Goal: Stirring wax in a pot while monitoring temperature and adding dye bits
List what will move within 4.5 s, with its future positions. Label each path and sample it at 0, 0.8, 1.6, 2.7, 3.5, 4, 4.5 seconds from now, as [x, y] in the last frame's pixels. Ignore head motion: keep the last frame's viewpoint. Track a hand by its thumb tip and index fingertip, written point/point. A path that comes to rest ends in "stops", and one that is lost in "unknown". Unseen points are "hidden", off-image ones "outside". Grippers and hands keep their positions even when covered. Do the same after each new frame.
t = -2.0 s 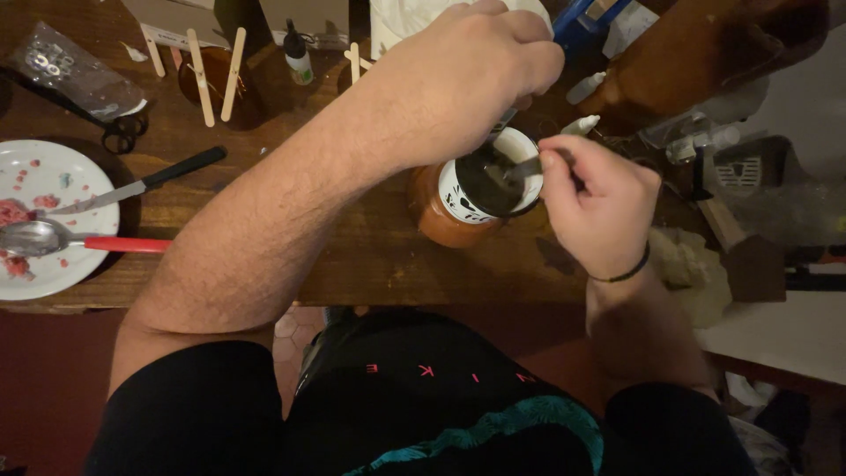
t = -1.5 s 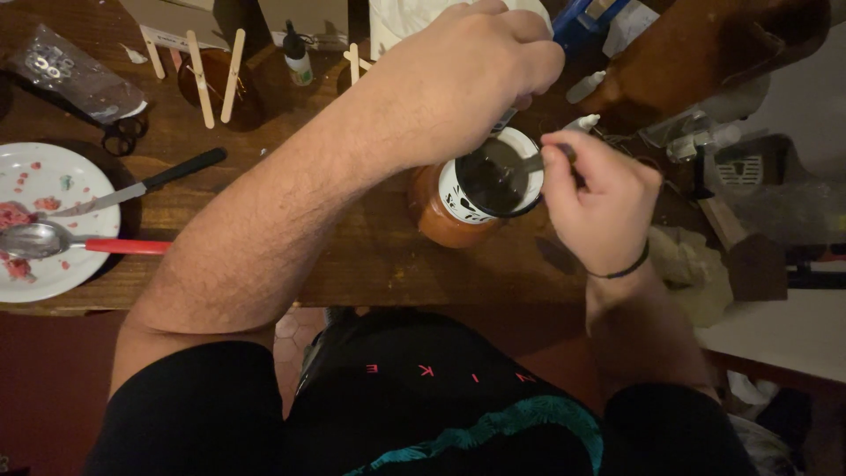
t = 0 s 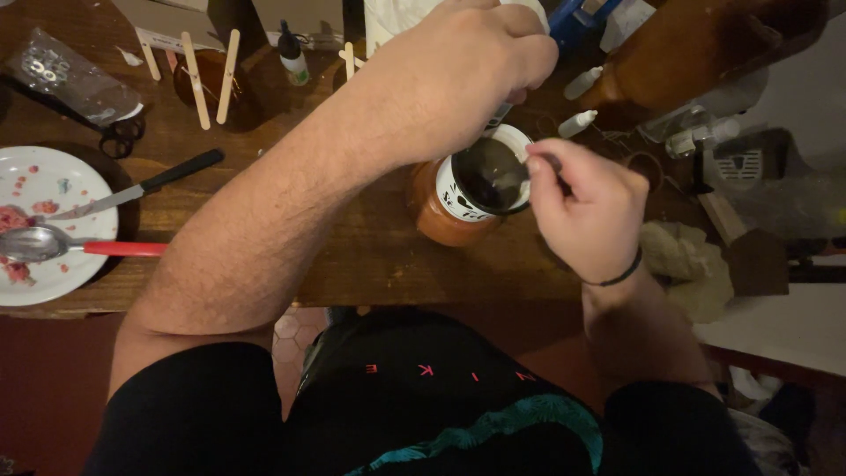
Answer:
silver metal spoon: [518, 172] [519, 177] [521, 174] [522, 156] [534, 159] [542, 146] [548, 147]
digital probe thermometer: [500, 115] [497, 113] [495, 109] [498, 106] [527, 122] [541, 114] [541, 113]
left hand: [493, 87]/[506, 91] [491, 92]/[504, 88] [478, 84]/[497, 90] [485, 87]/[499, 87] [536, 98]/[550, 92] [542, 82]/[565, 89] [542, 78]/[569, 84]
right hand: [539, 156]/[530, 152] [539, 159]/[531, 155] [544, 156]/[535, 157] [547, 140]/[536, 134] [567, 128]/[553, 132] [602, 103]/[550, 128] [621, 122]/[578, 120]

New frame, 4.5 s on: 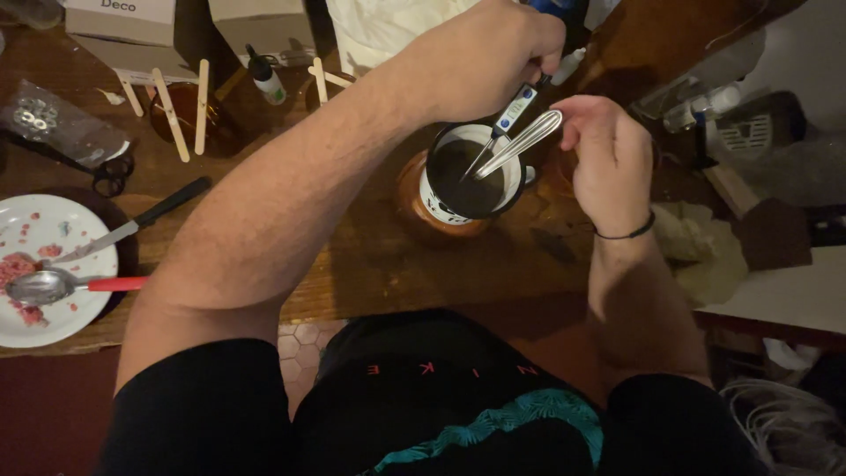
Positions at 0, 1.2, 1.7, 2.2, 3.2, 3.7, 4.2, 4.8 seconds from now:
digital probe thermometer: [516, 110] [515, 89] [521, 84] [527, 96] [528, 102] [524, 104] [508, 96] [495, 106]
left hand: [513, 73]/[542, 77] [528, 45]/[530, 60] [519, 33]/[536, 52] [552, 50]/[547, 66] [547, 53]/[541, 83] [532, 45]/[535, 76] [503, 31]/[523, 70] [497, 64]/[502, 76]
right hand: [599, 111]/[556, 112] [589, 243]/[558, 234] [589, 248]/[556, 234] [587, 241]/[556, 234] stops

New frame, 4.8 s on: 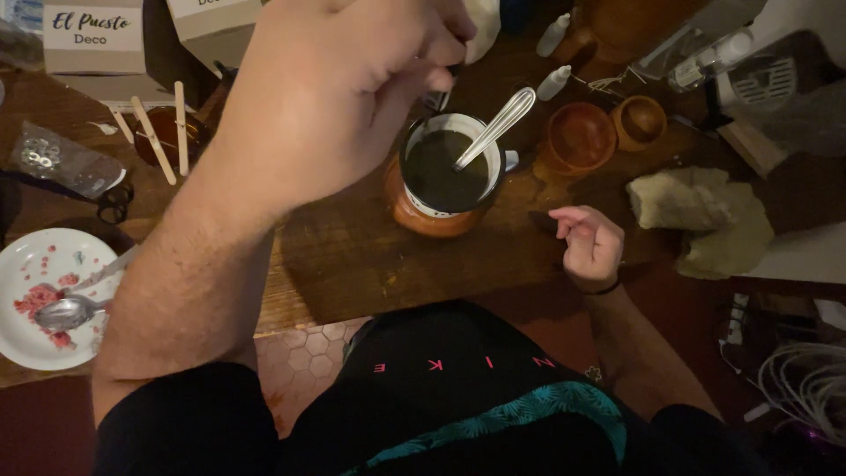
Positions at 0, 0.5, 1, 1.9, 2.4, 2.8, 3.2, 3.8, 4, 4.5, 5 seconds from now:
yellow cloth rag: [702, 217] [702, 217] [702, 217] [693, 270] [639, 281] [562, 311] [441, 305] [268, 307] [281, 268] stops
red-handled spoon: [82, 309] [82, 309] [82, 309] [82, 309] [82, 309] [82, 309] [82, 309] [82, 309] [88, 319] [49, 320] [46, 305]
left hand: [433, 52]/[434, 65] [431, 61]/[426, 43] [394, 71]/[402, 40] [600, 299]/[603, 247] [648, 300]/[629, 243] [556, 317]/[537, 276] [438, 348]/[375, 275] [74, 367]/[47, 362] outside [18, 349]/outside [99, 325]/[45, 292]
right hand: [584, 220]/[552, 216] [582, 224]/[553, 219] [587, 224]/[552, 228] [775, 269]/[748, 261] [648, 262]/[642, 249] [582, 319]/[558, 305] [479, 311]/[463, 298] [205, 309]/[170, 296] [162, 327]/[124, 304] [110, 311]/[92, 300] [108, 310]/[92, 305]

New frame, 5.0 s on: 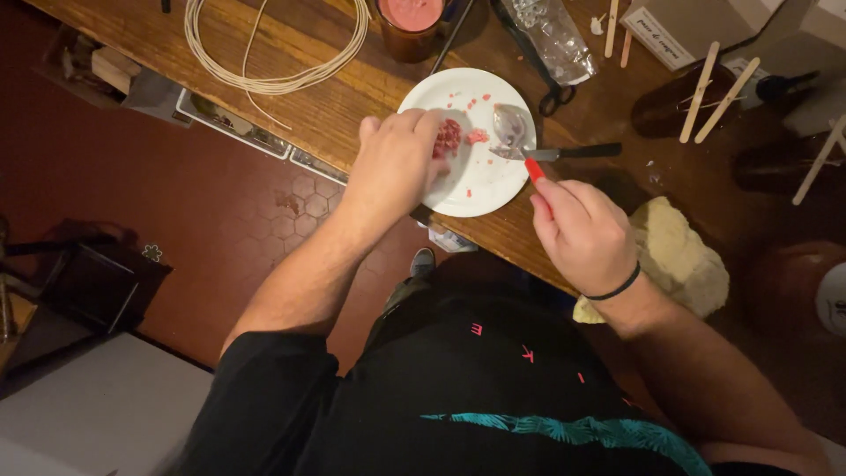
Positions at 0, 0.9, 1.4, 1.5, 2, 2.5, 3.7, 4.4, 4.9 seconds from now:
red-handled spoon: [529, 161] [508, 183] [495, 203] [490, 207] [489, 207] [492, 201] [572, 202] outside outside
heap of pink dye bits: [448, 136] [448, 136] [442, 160] [447, 163] [470, 164] [459, 156] [540, 146] outside outside
left hand: [447, 178]/[439, 120] [420, 165]/[428, 126] [438, 191]/[432, 142] [441, 191]/[433, 151] [455, 179]/[457, 159] [420, 169]/[431, 148] [401, 106]/[397, 72] [372, 108]/[376, 86] unknown
right hand: [536, 194]/[537, 182] [520, 220]/[521, 202] [499, 242]/[502, 224] [494, 247]/[498, 229] [498, 240]/[505, 225] [503, 234]/[511, 218] [586, 247]/[606, 229] outside outside

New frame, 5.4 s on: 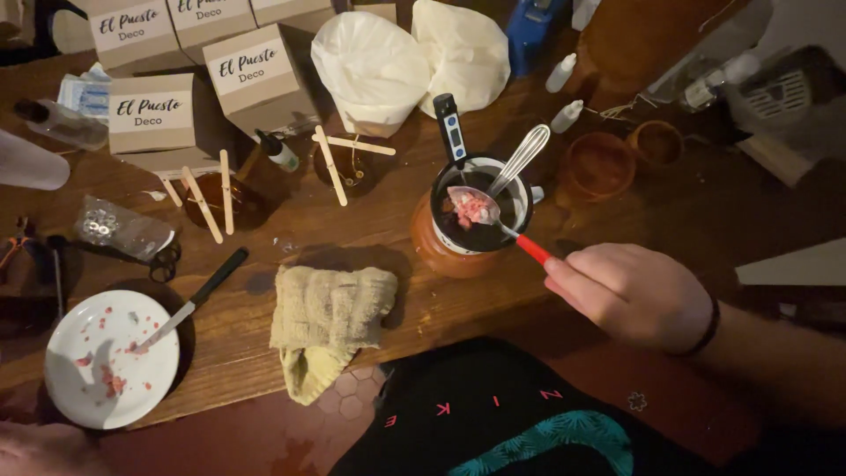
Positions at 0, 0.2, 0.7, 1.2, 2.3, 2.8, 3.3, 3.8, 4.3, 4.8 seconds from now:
red-handled spoon: [518, 239] [515, 245] [525, 250] [556, 231] [130, 339] [115, 308] [111, 303] [112, 316] [117, 288] [112, 291]
heap of pink dye bits: [471, 208] [474, 213] [459, 234] hidden hidden hidden hidden hidden hidden hidden
right hand: [555, 288]/[556, 274] [562, 290]/[548, 268] [588, 306]/[562, 280] [600, 279]/[613, 286] [163, 351]/[146, 342] [146, 307]/[131, 306] [132, 287]/[123, 292] [130, 295]/[117, 301] [140, 275]/[126, 276] [144, 281]/[123, 287]

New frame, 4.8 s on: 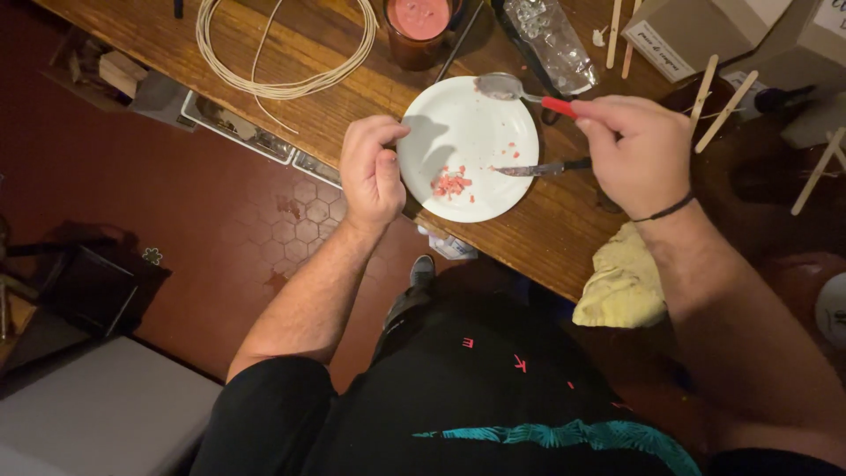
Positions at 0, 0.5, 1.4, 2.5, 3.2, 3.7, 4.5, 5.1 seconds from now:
red-handled spoon: [545, 102] [559, 124] [524, 192] [554, 185] [549, 191] [545, 197] [496, 222] [497, 223]
black-handled knife: [559, 167] [559, 167] [559, 167] [574, 149] stops
left hand: [385, 156]/[408, 126] [384, 156]/[408, 127] [385, 155]/[408, 127] [387, 155]/[410, 128] [389, 154]/[412, 128] [421, 150]/[421, 136] [440, 195]/[435, 183] [448, 203]/[435, 182]
right hand: [580, 120]/[571, 111] [597, 144]/[584, 136] [567, 217]/[550, 210] [585, 220]/[567, 207] [574, 230]/[560, 216] [557, 233]/[559, 218] [512, 259]/[511, 242] [513, 261]/[511, 243]

